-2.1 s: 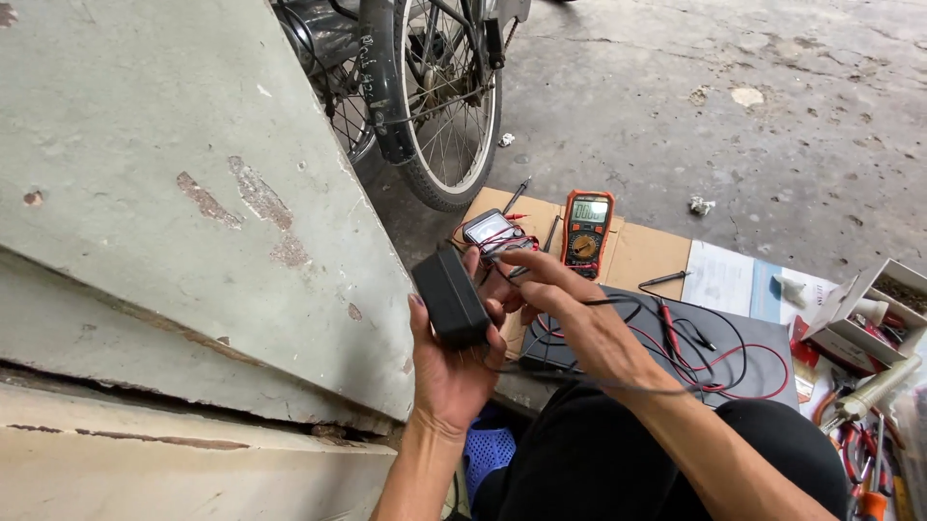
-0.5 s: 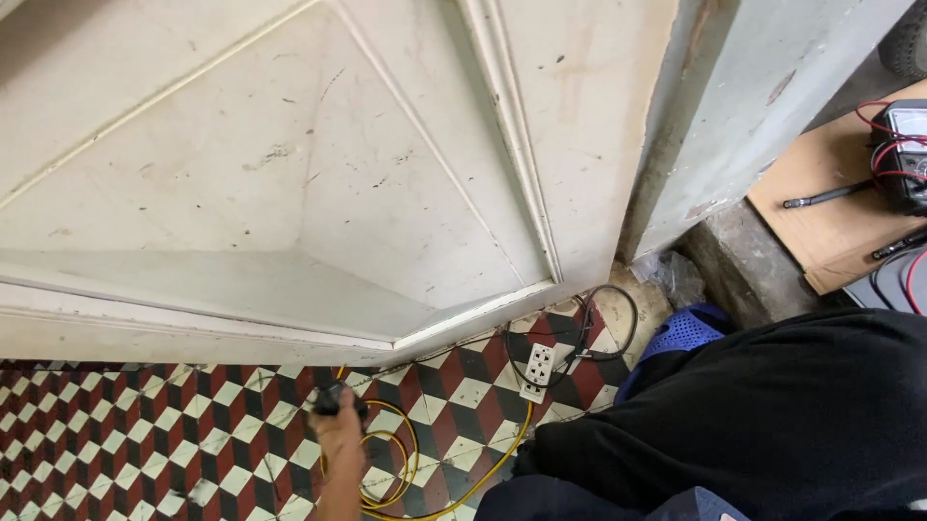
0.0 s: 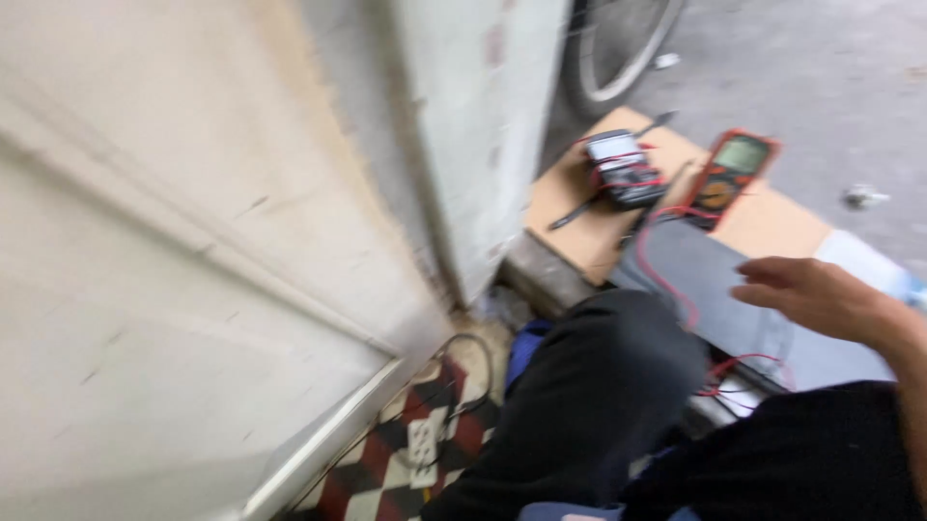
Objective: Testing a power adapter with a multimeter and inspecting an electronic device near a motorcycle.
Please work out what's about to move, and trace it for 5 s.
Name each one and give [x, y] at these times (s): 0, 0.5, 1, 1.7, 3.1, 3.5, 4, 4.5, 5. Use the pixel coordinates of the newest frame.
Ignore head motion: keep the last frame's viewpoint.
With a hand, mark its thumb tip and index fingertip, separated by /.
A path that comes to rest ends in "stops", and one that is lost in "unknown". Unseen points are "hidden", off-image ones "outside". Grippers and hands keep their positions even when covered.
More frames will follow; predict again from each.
red and black multimeter test leads: [684, 311] [684, 311] [683, 337] [727, 307] [657, 195] [637, 199] [624, 210] [646, 175] [646, 175]
right hand: [739, 291]/[742, 270] [873, 257]/[865, 244] [779, 335]/[774, 341] [858, 265]/[814, 254] [798, 267]/[817, 220] [790, 300]/[788, 282] [857, 283]/[848, 274] [880, 295]/[865, 286] [884, 298]/[879, 289]

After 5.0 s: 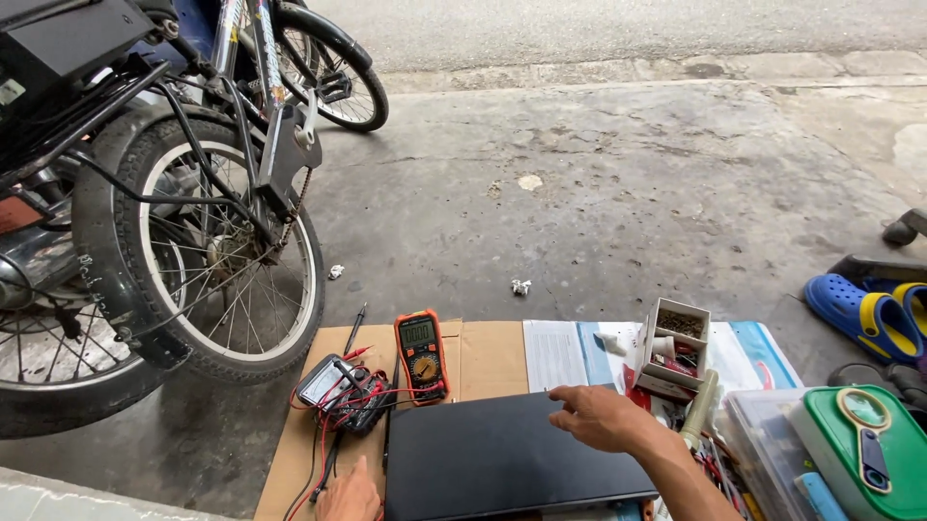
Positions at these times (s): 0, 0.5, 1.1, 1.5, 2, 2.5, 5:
cream-handled soldering iron: [698, 410] [698, 410] [698, 410] [698, 410] [698, 410] [696, 428] outside
left hand: [364, 482]/[362, 464] [397, 474]/[382, 458] [347, 394]/[364, 415] [359, 449]/[352, 412] [372, 479]/[372, 445] [367, 492]/[373, 457] unknown
right hand: [550, 416]/[551, 395] [552, 421]/[555, 397] [555, 422]/[556, 396] [547, 425]/[550, 397] [647, 400]/[643, 387] [683, 465]/[701, 467] outside

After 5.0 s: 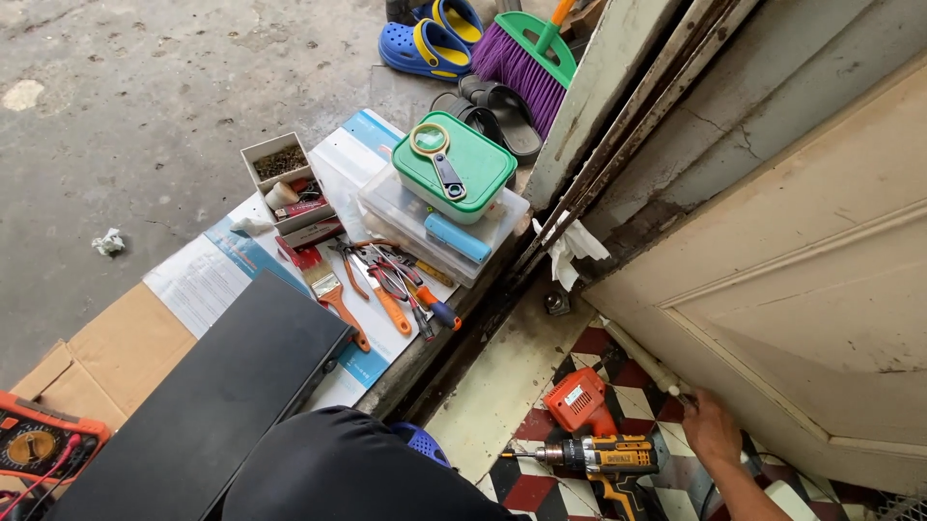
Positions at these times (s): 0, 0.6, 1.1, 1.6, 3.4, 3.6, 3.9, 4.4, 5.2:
right hand: [687, 403]/[689, 393] [565, 351]/[570, 324] [287, 309]/[322, 341] outside [64, 444]/[105, 402] [55, 454]/[100, 416] [21, 428]/[57, 402] outside [163, 396]/[177, 365]

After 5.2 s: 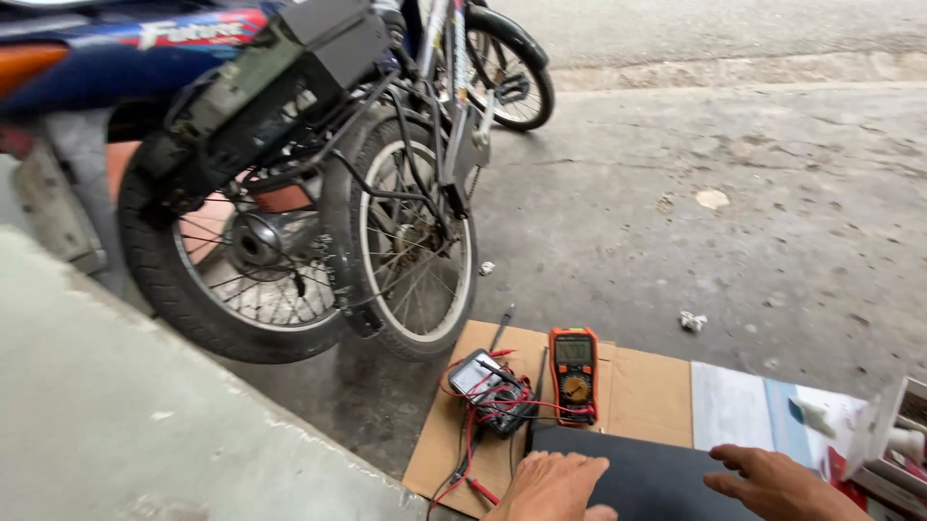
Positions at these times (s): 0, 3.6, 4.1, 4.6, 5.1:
left hand: [614, 506]/[600, 466] [506, 394]/[505, 381] [484, 391]/[483, 379] [472, 375]/[474, 366] [338, 50]/[254, 4]

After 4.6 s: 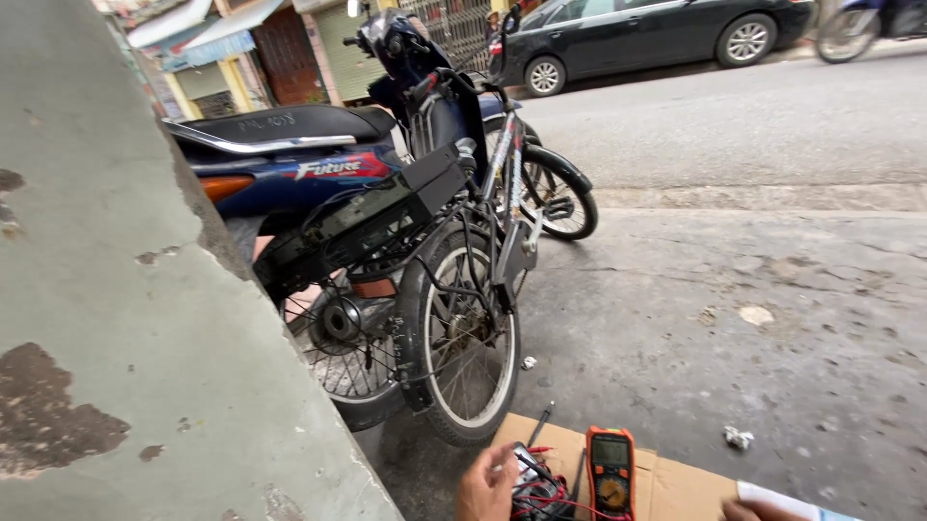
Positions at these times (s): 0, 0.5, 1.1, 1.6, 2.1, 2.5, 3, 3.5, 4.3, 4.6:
grey DVD player with cord: [377, 205] [377, 205] [396, 191] [378, 185] [364, 191] [375, 180] [364, 186] [368, 184] [409, 180] [407, 184]
left hand: [513, 453]/[515, 447] [436, 195]/[391, 170] [430, 176]/[401, 162] [424, 167]/[397, 154] [420, 160]/[398, 150] [357, 172]/[357, 193] [363, 207]/[348, 237] [384, 195]/[412, 202] [448, 199]/[473, 206] [416, 230]/[451, 242]
right hand: [720, 490]/[709, 493] [540, 290]/[543, 282] [442, 176]/[436, 192] [422, 154]/[424, 154] [408, 143]/[433, 161] [399, 146]/[422, 153] [395, 150]/[404, 157] [403, 151]/[413, 159] [482, 147]/[491, 158] [479, 154]/[489, 162]

